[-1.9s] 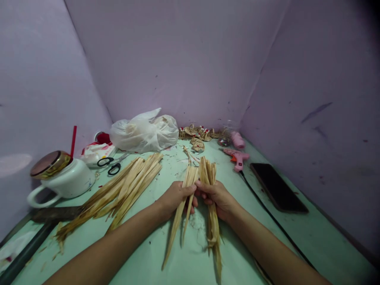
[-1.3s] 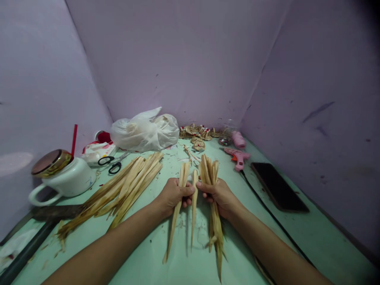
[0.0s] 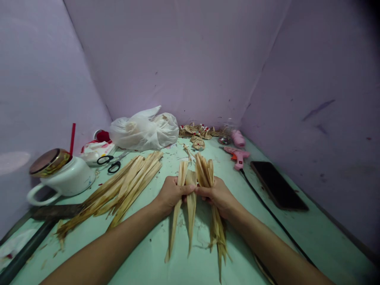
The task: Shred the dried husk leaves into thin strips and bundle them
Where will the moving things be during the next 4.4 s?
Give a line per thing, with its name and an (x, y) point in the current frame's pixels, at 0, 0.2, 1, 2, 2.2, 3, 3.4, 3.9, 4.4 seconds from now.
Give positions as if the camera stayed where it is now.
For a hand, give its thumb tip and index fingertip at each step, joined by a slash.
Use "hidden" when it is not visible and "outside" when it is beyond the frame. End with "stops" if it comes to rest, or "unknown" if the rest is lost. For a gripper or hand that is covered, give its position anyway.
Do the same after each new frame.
bundle of thin husk strips: (214, 209) (215, 209) (215, 211) (270, 195) (275, 195) (218, 210) (217, 210) (215, 213) (215, 214)
short tapered dried husk leaf: (185, 202) (187, 202) (187, 203) (174, 198) (174, 198) (177, 203) (183, 210) (187, 212) (189, 213)
left hand: (198, 187)/(192, 190) (196, 187)/(191, 191) (200, 189)/(195, 193) (192, 184)/(187, 184) (192, 185)/(187, 184) (198, 183)/(192, 188) (201, 184)/(197, 191) (199, 185)/(197, 186) (198, 183)/(196, 183)
right hand: (195, 189)/(200, 186) (197, 188)/(201, 187) (196, 192)/(194, 189) (259, 157)/(249, 155) (255, 155)/(244, 154) (199, 186)/(201, 180) (197, 184)/(202, 182) (193, 185)/(198, 184) (195, 189)/(195, 186)

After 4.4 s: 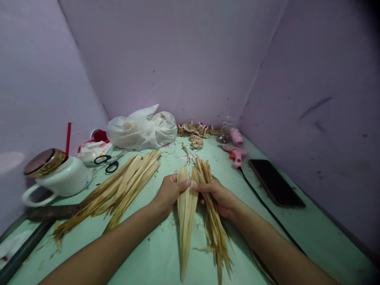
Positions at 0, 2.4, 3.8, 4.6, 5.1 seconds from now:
bundle of thin husk strips: (213, 212) (253, 210) (213, 216) (231, 206) (256, 200)
short tapered dried husk leaf: (186, 212) (185, 203) (187, 215) (197, 202) (189, 193)
left hand: (196, 182)/(194, 182) (192, 183)/(187, 183) (193, 194)/(198, 197) (194, 186)/(189, 187) (194, 184)/(187, 188)
right hand: (193, 188)/(193, 185) (227, 177)/(226, 168) (192, 190)/(194, 194) (215, 176)/(212, 174) unknown

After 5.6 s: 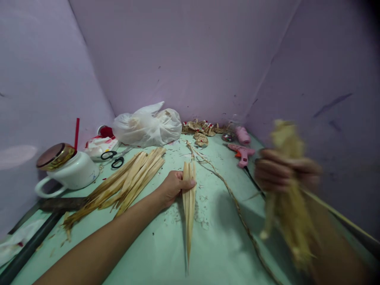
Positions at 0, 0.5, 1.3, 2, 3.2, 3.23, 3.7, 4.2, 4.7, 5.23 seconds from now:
bundle of thin husk strips: (291, 194) (222, 213) (223, 214) (222, 214) (220, 213) (220, 213) (269, 209) (290, 205) (221, 218) (219, 218)
short tapered dried husk leaf: (189, 203) (195, 210) (194, 211) (194, 212) (194, 205) (195, 204) (197, 190) (191, 199) (195, 203) (196, 201)
left hand: (200, 184)/(192, 186) (206, 191)/(205, 196) (203, 190)/(204, 192) (198, 194)/(204, 197) (201, 186)/(200, 189) (201, 185)/(200, 188) (198, 182)/(192, 186) (196, 178)/(189, 184) (203, 181)/(199, 184) (202, 187)/(194, 190)
right hand: (257, 155)/(244, 160) (199, 184)/(204, 184) (199, 191)/(201, 188) (199, 191)/(199, 187) (204, 185)/(203, 183) (205, 184)/(204, 182) (250, 166)/(251, 172) (221, 171)/(222, 175) (195, 192)/(198, 189) (197, 189)/(199, 186)

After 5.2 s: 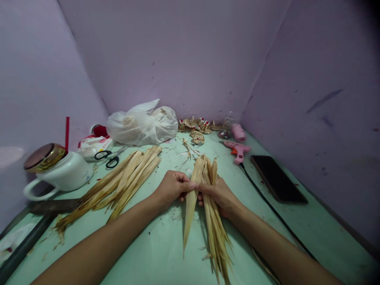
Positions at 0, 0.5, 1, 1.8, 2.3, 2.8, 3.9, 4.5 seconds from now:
bundle of thin husk strips: (214, 215) (213, 216) (219, 209) (214, 211) (214, 205) (214, 206) (209, 207) (212, 206)
long wide dried husk leaf: (135, 185) (135, 185) (135, 185) (135, 185) (136, 188) (142, 186) (187, 215) (186, 210)
left hand: (198, 185)/(190, 188) (200, 186)/(193, 190) (187, 171)/(183, 176) (204, 188)/(199, 196) (146, 168)/(143, 167) (150, 163)/(152, 159) (200, 188)/(199, 183) (195, 181)/(194, 178)
right hand: (192, 187)/(195, 184) (193, 188)/(194, 190) (205, 180)/(203, 176) (194, 177)/(200, 186) (196, 173)/(204, 182) (197, 177)/(204, 180) (191, 187)/(205, 185) (195, 183)/(207, 180)

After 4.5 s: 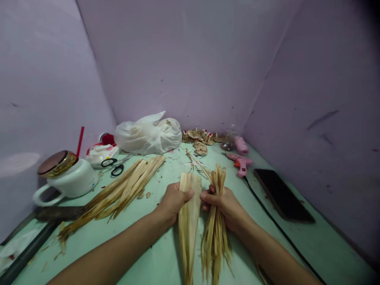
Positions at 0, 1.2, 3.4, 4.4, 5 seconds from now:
bundle of thin husk strips: (216, 220) (219, 230) (300, 205) (224, 229) (234, 232)
long wide dried husk leaf: (189, 223) (195, 229) (188, 226) (192, 228) (189, 225)
left hand: (199, 194)/(198, 190) (206, 201)/(204, 201) (194, 197)/(191, 193) (198, 206)/(202, 197) (200, 203)/(200, 196)
right hand: (199, 195)/(212, 193) (198, 199)/(203, 206) (262, 167)/(250, 178) (201, 201)/(206, 195) (205, 206)/(208, 198)

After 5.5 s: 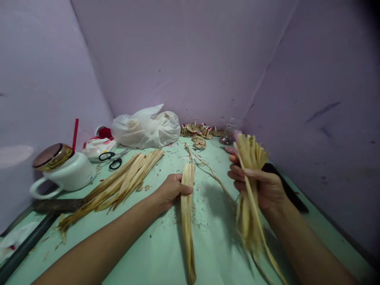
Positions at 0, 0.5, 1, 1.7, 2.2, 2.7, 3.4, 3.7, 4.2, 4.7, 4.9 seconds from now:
bundle of thin husk strips: (252, 198) (220, 220) (220, 218) (220, 216) (220, 218) (223, 222) (222, 217) (221, 217) (220, 217) (221, 213) (221, 211)
long wide dried husk leaf: (187, 214) (191, 217) (193, 218) (193, 217) (200, 219) (195, 218) (201, 219) (195, 218) (197, 218) (190, 214) (185, 210)
left hand: (195, 192)/(191, 187) (203, 198)/(201, 189) (203, 199)/(202, 190) (200, 187)/(199, 185) (203, 188)/(198, 187) (203, 184)/(203, 183) (199, 185)/(204, 185) (197, 182)/(206, 183) (206, 184)/(196, 172) (193, 176)/(191, 179) (186, 174)/(184, 181)
right hand: (242, 174)/(234, 162) (196, 188)/(200, 191) (198, 190)/(202, 192) (201, 188)/(202, 188) (201, 188)/(201, 188) (202, 183)/(200, 187) (202, 185)/(206, 187) (201, 184)/(204, 185) (204, 184)/(206, 184) (205, 184)/(209, 183) (208, 179)/(213, 179)

